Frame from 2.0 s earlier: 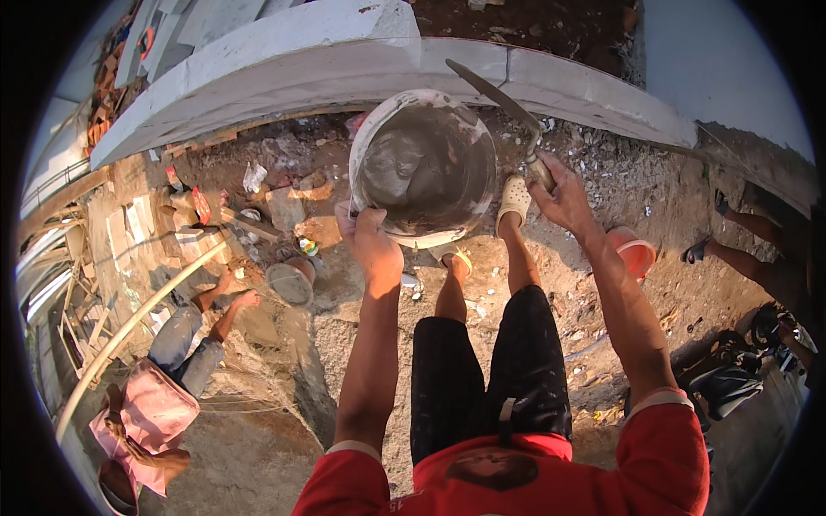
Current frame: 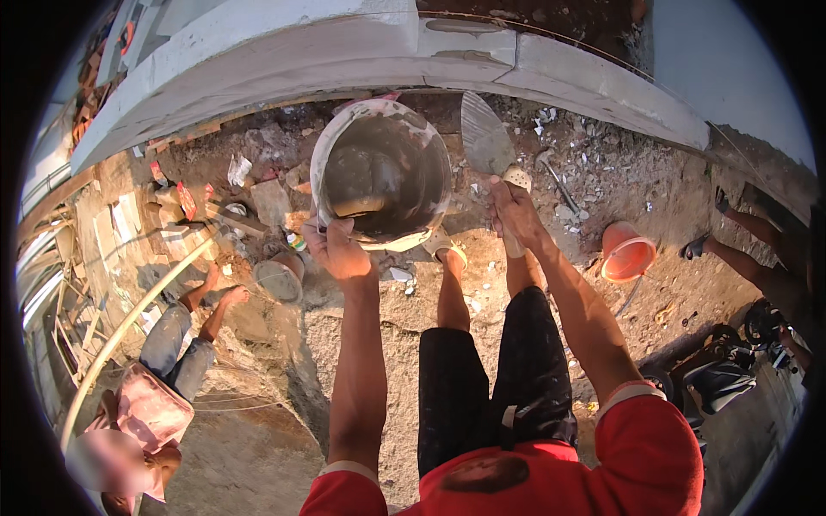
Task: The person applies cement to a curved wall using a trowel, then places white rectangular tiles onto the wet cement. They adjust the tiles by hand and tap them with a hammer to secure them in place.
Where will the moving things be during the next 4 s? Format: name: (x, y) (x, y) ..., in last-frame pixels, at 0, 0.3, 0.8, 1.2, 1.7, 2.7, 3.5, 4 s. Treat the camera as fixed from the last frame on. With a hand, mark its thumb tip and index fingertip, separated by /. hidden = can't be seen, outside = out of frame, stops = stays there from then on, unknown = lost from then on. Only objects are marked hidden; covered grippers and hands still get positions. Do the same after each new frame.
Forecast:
white cement bucket: (382, 174) (395, 171) (426, 155) (424, 143) (436, 151) (463, 139) (466, 143) (468, 144)
metal trowel with wooden handle: (493, 157) (469, 167) (503, 165) (557, 86) (562, 127) (540, 154) (604, 97) (607, 93)
left hand: (341, 224)/(331, 215) (375, 216)/(369, 206) (385, 194)/(377, 187) (376, 188)/(365, 183) (392, 191)/(383, 185) (405, 179)/(399, 173) (412, 184)/(401, 177) (413, 184)/(402, 180)
right hand: (491, 168)/(487, 192) (498, 198)/(508, 190) (534, 192)/(541, 197) (571, 132)/(579, 114) (573, 182)/(582, 170) (565, 193)/(564, 195) (620, 139)/(628, 122) (620, 139)/(626, 121)

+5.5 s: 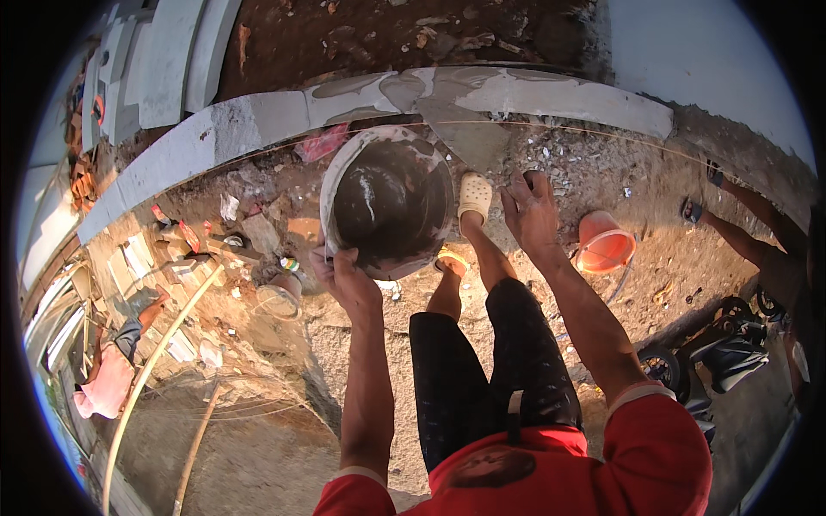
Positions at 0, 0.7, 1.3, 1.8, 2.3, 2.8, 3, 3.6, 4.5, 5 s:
white cement bucket: (388, 201) (373, 224) (367, 227) (360, 244) (403, 212) (415, 197) (410, 203) (442, 197) (468, 190) (483, 184)
metal trowel with wooden handle: (483, 150) (508, 127) (504, 135) (420, 211) (489, 207) (500, 151) (521, 143) (550, 165) (547, 196) (622, 129)
left hand: (348, 253)/(338, 243) (341, 271)/(331, 259) (333, 274)/(327, 272) (352, 277)/(341, 274) (361, 250)/(350, 251) (374, 245)/(362, 249) (370, 252)/(359, 255) (401, 245)/(390, 242) (425, 233)/(417, 230) (436, 226)/(428, 222)
right hand: (505, 190)/(514, 168) (519, 180)/(530, 164) (488, 179)/(501, 176) (443, 259)/(447, 242) (506, 259)/(504, 246) (510, 181)/(521, 169) (515, 184)/(525, 176) (546, 196)/(558, 192) (567, 248)/(564, 241) (630, 180)/(641, 165)

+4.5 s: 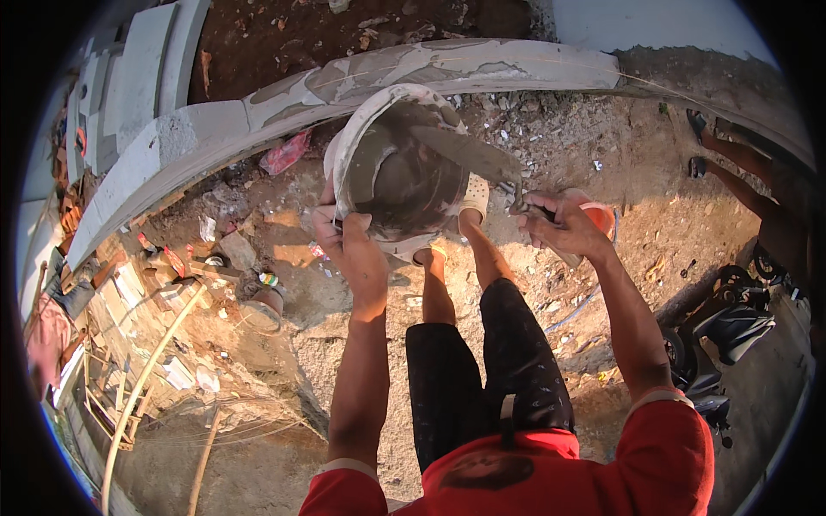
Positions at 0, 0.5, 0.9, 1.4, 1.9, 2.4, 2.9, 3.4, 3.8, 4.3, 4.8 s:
white cement bucket: (398, 168) (417, 161) (420, 163) (415, 171) (401, 185) (352, 196) (269, 244) (246, 255) (251, 255) (257, 262) (247, 242)
metal trowel with wooden handle: (492, 166) (562, 92) (580, 99) (513, 176) (439, 177) (424, 188) (308, 139) (313, 157) (313, 180) (286, 190) (324, 236)
left hand: (359, 216)/(351, 214) (372, 209)/(364, 205) (372, 210)/(364, 209) (373, 220)/(366, 214) (382, 222)/(370, 216) (327, 249)/(317, 249) (254, 293)/(253, 294) (235, 300)/(231, 302) (241, 296)/(234, 297) (247, 296)/(244, 301) (239, 287)/(234, 287)
right hand: (520, 217)/(520, 212) (585, 140)/(595, 123) (582, 138)/(594, 135) (511, 207)/(519, 201) (454, 218)/(468, 216) (450, 218)/(461, 226) (270, 220)/(276, 202) (252, 222)/(267, 214) (263, 246)/(276, 237) (240, 249)/(254, 234) (311, 263)/(330, 257)

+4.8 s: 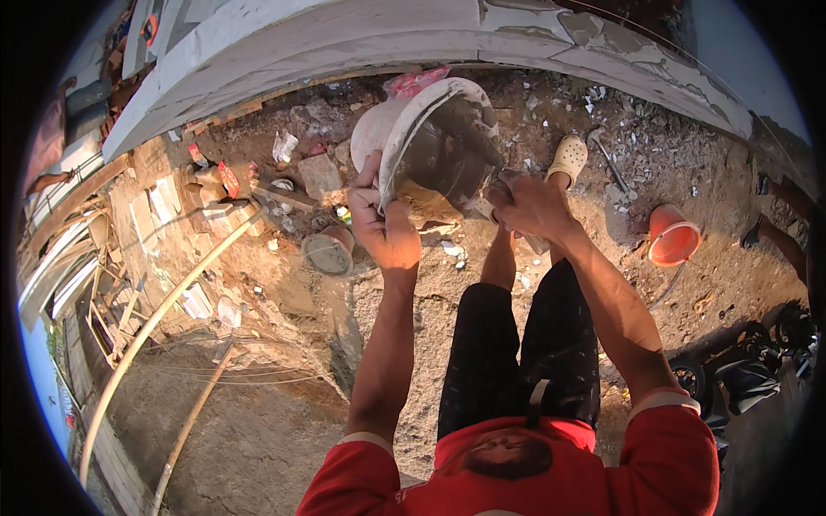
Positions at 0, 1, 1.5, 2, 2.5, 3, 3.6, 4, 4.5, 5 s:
white cement bucket: (430, 147) (429, 143) (424, 148) (427, 156) (415, 156) (469, 163) (505, 169) (431, 166) (385, 192) (383, 192)
metal trowel with wooden handle: (462, 178) (464, 73) (471, 79) (472, 69) (458, 61) (467, 203) (395, 187) stops
left hand: (395, 201)/(389, 198) (390, 183)/(374, 180) (386, 187)/(371, 184) (387, 190)/(373, 187) (379, 193)/(370, 180) (441, 195)/(433, 188) (477, 211)/(484, 214) (430, 203)/(429, 202) (394, 223)/(403, 224) (387, 275)/(387, 271)
right hand: (490, 198)/(501, 198) (485, 121)/(495, 111) (486, 110)/(498, 107) (498, 96)/(509, 87) (502, 106)/(509, 100) (507, 242)/(508, 226) (654, 248)/(649, 247) (666, 281)/(662, 280) (633, 308)/(632, 308) (637, 238)/(651, 217)

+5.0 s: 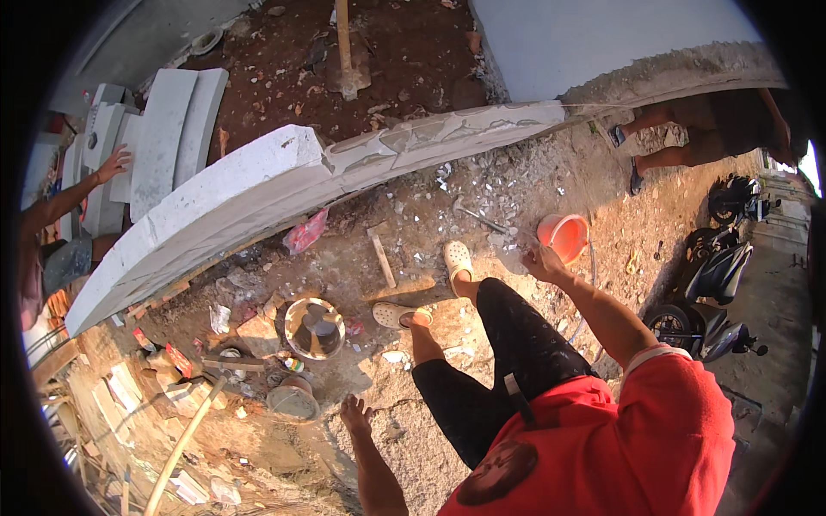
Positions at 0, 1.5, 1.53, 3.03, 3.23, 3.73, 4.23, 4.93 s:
white rectangular block: hidden hidden hidden (93, 105) outside (435, 2) (461, 61) (454, 106)
left hand: (348, 396)/(348, 394) (354, 360)/(353, 350) (356, 360)/(355, 351) (163, 144)/(198, 55) (263, 50)/(311, 1) (91, 64)/(151, 31) (413, 88)/(394, 21) (435, 138)/(410, 89)
right hand: (523, 258)/(525, 236) (277, 84)/(269, 60) (275, 83)/(266, 59) unknown

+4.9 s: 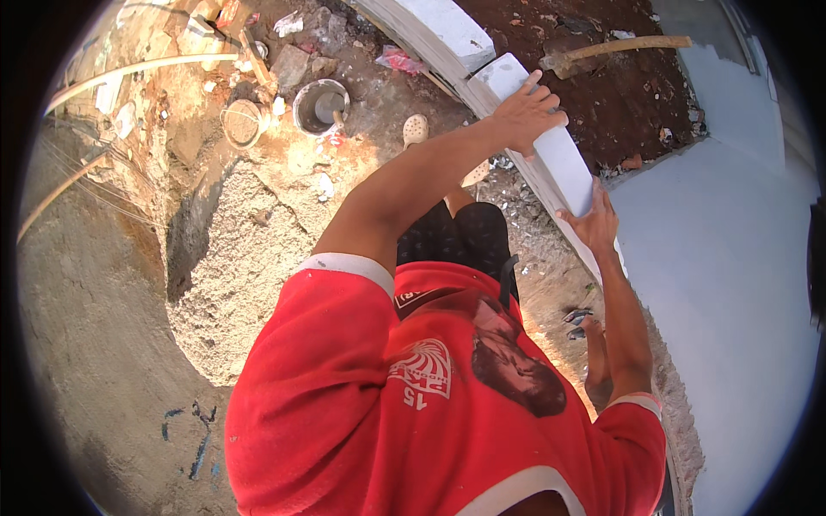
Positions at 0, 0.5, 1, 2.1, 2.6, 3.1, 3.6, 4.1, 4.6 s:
white rectangular block: (558, 161) (554, 158) (552, 156) (549, 173) (557, 179) (555, 162) (559, 175) (555, 175) (554, 136)
left hand: (525, 153)/(560, 123) (522, 150)/(556, 123) (522, 148)/(556, 121) (482, 115)/(531, 87) (486, 98)/(543, 93) (488, 91)/(543, 84) (488, 97)/(546, 96) (488, 103)/(545, 97) (491, 95)/(550, 84)
right hand: (562, 213)/(597, 175) (559, 208)/(593, 172) (556, 207)/(592, 171) (528, 166)/(573, 143) (555, 220)/(574, 228) (562, 211)/(568, 220) (586, 251)/(583, 243) (580, 247)/(576, 241) (457, 227)/(463, 225)

